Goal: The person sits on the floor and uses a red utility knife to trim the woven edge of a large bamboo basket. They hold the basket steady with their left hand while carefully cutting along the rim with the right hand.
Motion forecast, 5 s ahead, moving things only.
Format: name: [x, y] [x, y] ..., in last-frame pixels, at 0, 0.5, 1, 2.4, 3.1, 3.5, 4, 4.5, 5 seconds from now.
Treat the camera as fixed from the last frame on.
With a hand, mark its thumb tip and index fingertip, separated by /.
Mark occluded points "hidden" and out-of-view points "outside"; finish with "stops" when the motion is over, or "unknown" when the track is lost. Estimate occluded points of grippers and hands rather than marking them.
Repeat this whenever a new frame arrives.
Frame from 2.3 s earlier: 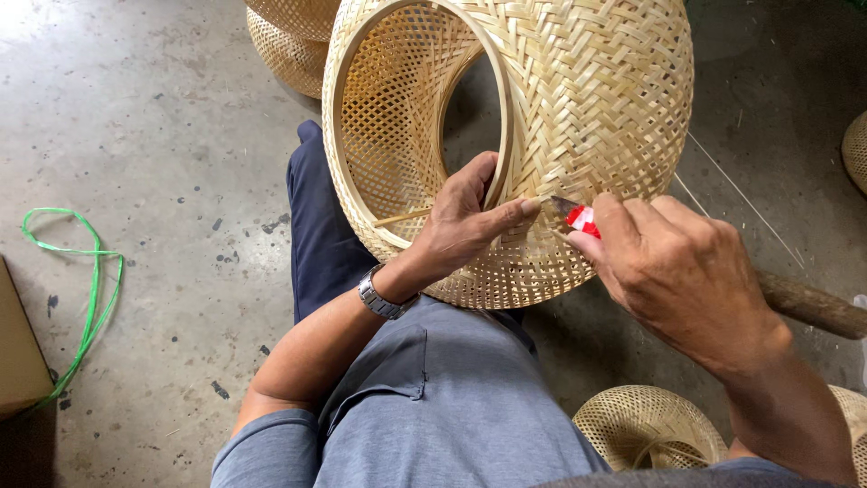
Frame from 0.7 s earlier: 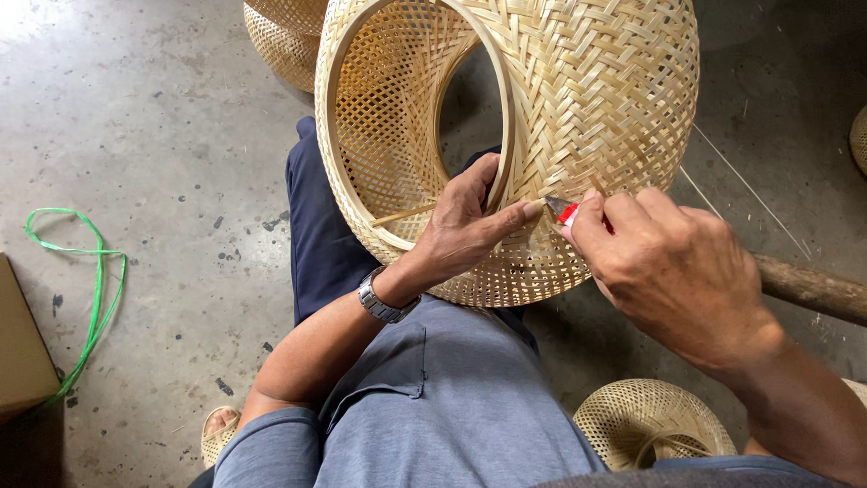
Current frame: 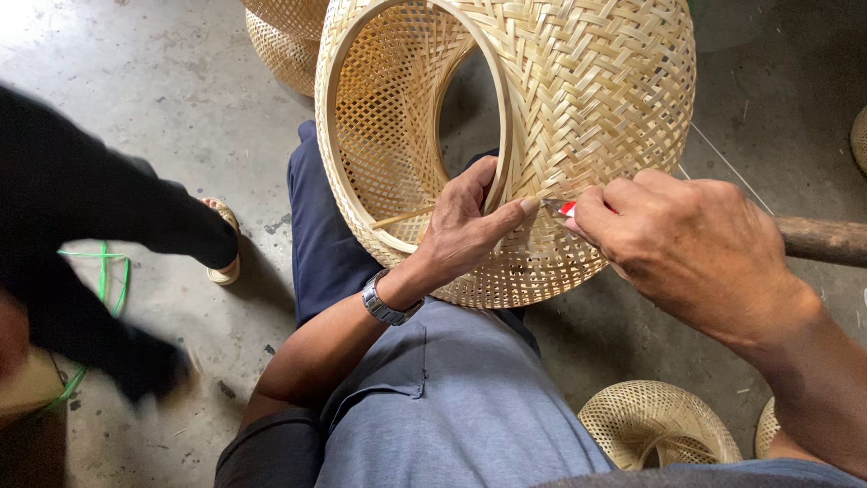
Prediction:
large woven bamboo basket: [526, 129] [523, 128] [526, 129] [525, 131] [522, 117] [512, 116] stops
red-taped knife with long wooden handle: [569, 209] [564, 206] [565, 206] [567, 212] [639, 240] [661, 219] [592, 226] [566, 208] [557, 203]
left hand: [531, 203]/[530, 177] [531, 201]/[530, 173] [531, 196]/[530, 172] [532, 205]/[532, 175] [519, 189]/[519, 155] [524, 194]/[515, 164] [524, 201]/[519, 156] stops
right hand: [581, 228]/[609, 216] [603, 224]/[608, 207] [594, 214]/[603, 203] [580, 229]/[600, 222] [600, 225]/[642, 168] [656, 215]/[664, 199] [590, 241]/[600, 211] [567, 236]/[576, 198] [562, 228]/[574, 200]

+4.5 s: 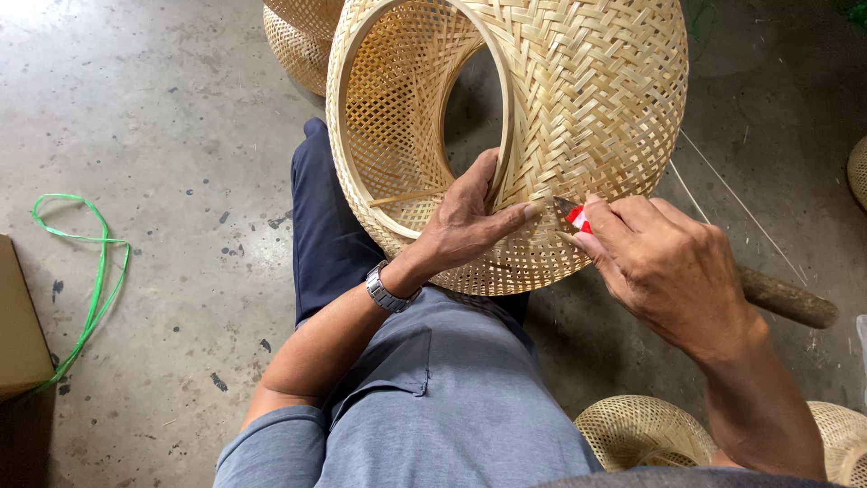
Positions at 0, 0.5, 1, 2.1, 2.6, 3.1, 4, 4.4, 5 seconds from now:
red-taped knife with long wooden handle: [578, 217] [569, 212] [569, 211] [645, 216] [651, 235] [642, 246] [640, 242] [567, 226] [548, 209]
left hand: [531, 209]/[530, 157] [532, 213]/[527, 161] [534, 217]/[527, 167] [531, 187]/[526, 169] [542, 187]/[527, 171] [548, 191]/[535, 155] [537, 203]/[538, 174] [525, 212]/[538, 179] [525, 215]/[541, 179]
right hand: [578, 244]/[588, 207] [573, 236]/[587, 209] [579, 230]/[601, 214] [617, 216]/[626, 192] [598, 223]/[656, 165] [592, 237]/[647, 177] [630, 230]/[638, 191] [556, 241]/[570, 176] [544, 227]/[549, 154]

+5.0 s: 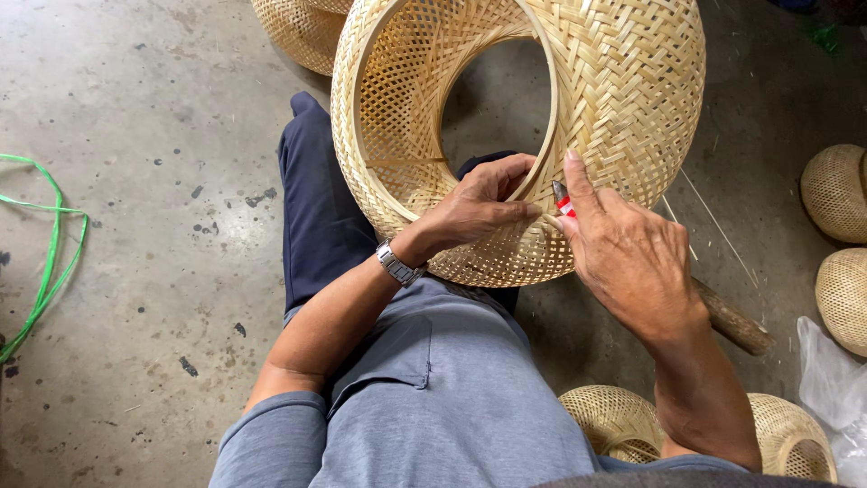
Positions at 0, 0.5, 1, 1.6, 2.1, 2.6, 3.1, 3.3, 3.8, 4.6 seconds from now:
large woven bamboo basket: [558, 113] [559, 112] [556, 116] [552, 125] [548, 123] [549, 124] [547, 123] [543, 122] [545, 121] [566, 98]
red-taped knife with long wooden handle: [566, 206] [578, 201] [730, 203] [617, 222] [591, 207] [592, 205] [588, 202] [585, 205] [598, 196] [697, 210]
left hand: [539, 211]/[556, 176] [539, 209]/[556, 175] [537, 197]/[558, 152] [558, 191]/[559, 176] [554, 196]/[557, 173] [556, 198]/[559, 177] [557, 201]/[558, 176] [553, 193]/[555, 178] [555, 193]/[558, 178] [556, 206]/[557, 180]
right hand: [560, 224]/[573, 152] [575, 200]/[580, 150] [720, 191]/[778, 150] [605, 242]/[623, 195] [589, 230]/[611, 198] [608, 224]/[623, 203] [618, 212]/[630, 222] [599, 219]/[623, 224] [604, 215]/[626, 207] [669, 208]/[710, 153]

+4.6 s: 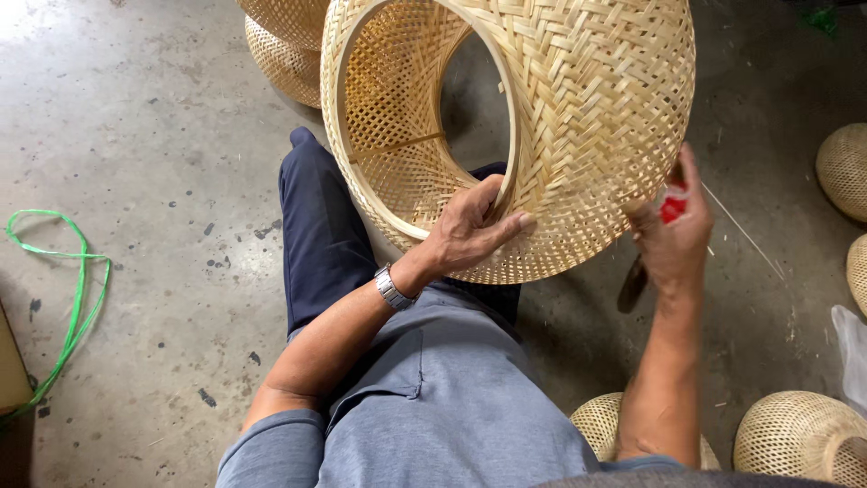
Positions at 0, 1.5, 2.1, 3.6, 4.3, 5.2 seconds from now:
large woven bamboo basket: [531, 108] [510, 120] stops
red-taped knife with long wooden handle: [673, 206] [567, 218] [569, 206] [555, 205] stops
right hand: [641, 207]/[683, 148] [569, 240]/[573, 198] [588, 222]/[604, 211] [585, 209]/[600, 206] [593, 218]/[596, 201] [585, 216]/[598, 214]

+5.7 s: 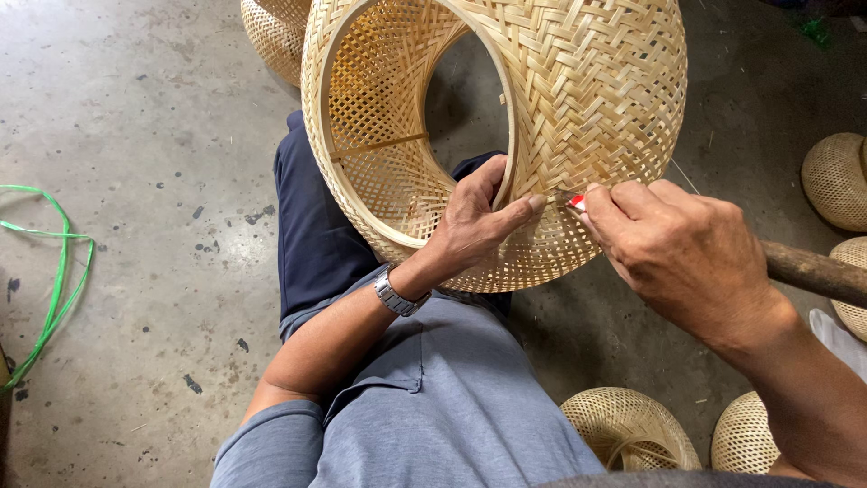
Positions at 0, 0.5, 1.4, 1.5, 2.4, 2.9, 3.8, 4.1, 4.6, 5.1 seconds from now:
red-taped knife with long wooden handle: [577, 202] [574, 204] [572, 203] [599, 203] [574, 222] [570, 215] [567, 215] [647, 224] [666, 233] [640, 241]
left hand: [540, 200]/[537, 177] [541, 203]/[538, 180] [540, 204]/[539, 180] [540, 206]/[543, 170] [539, 206]/[541, 166] [537, 211]/[541, 159] [537, 208]/[540, 159] [538, 203]/[544, 171] [546, 201]/[538, 165] [533, 154]/[545, 127]
right hand: [589, 221]/[610, 209] [590, 223]/[610, 208] [600, 212]/[617, 221] [609, 218]/[622, 209] [574, 242]/[584, 204] [601, 232]/[607, 220] [585, 222]/[595, 216] [641, 226]/[645, 210] [623, 226]/[667, 168] [600, 227]/[637, 181]

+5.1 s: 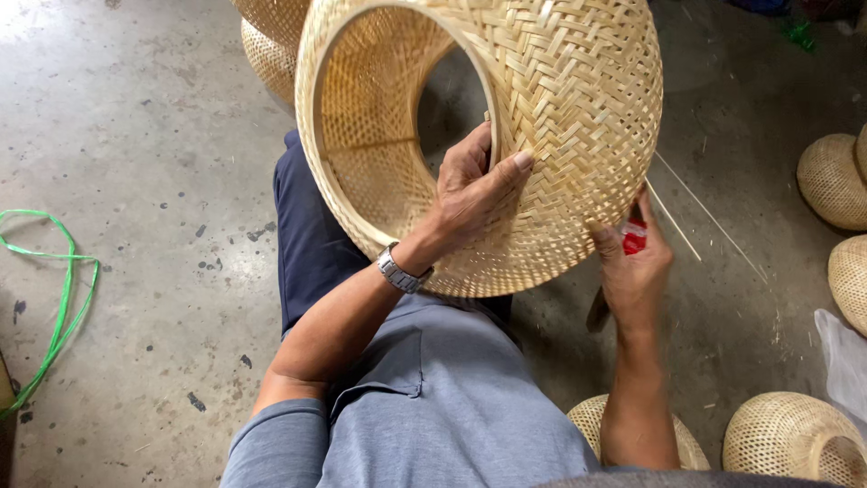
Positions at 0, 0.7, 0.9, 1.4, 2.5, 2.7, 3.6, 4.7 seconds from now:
red-taped knife with long wooden handle: [634, 240] [651, 256] [617, 254] [582, 241] [569, 210] [580, 223] [575, 237] [562, 231]
left hand: [525, 155]/[537, 129] [525, 199]/[531, 162] [524, 201]/[529, 166] [526, 204]/[530, 173] [525, 207]/[530, 179] stops
right hand: [594, 226]/[630, 181] [643, 255]/[648, 217] [600, 254]/[620, 217] [571, 258]/[588, 219] [564, 233]/[576, 207] [571, 243]/[582, 214] [566, 258]/[578, 190] [552, 253]/[562, 182]

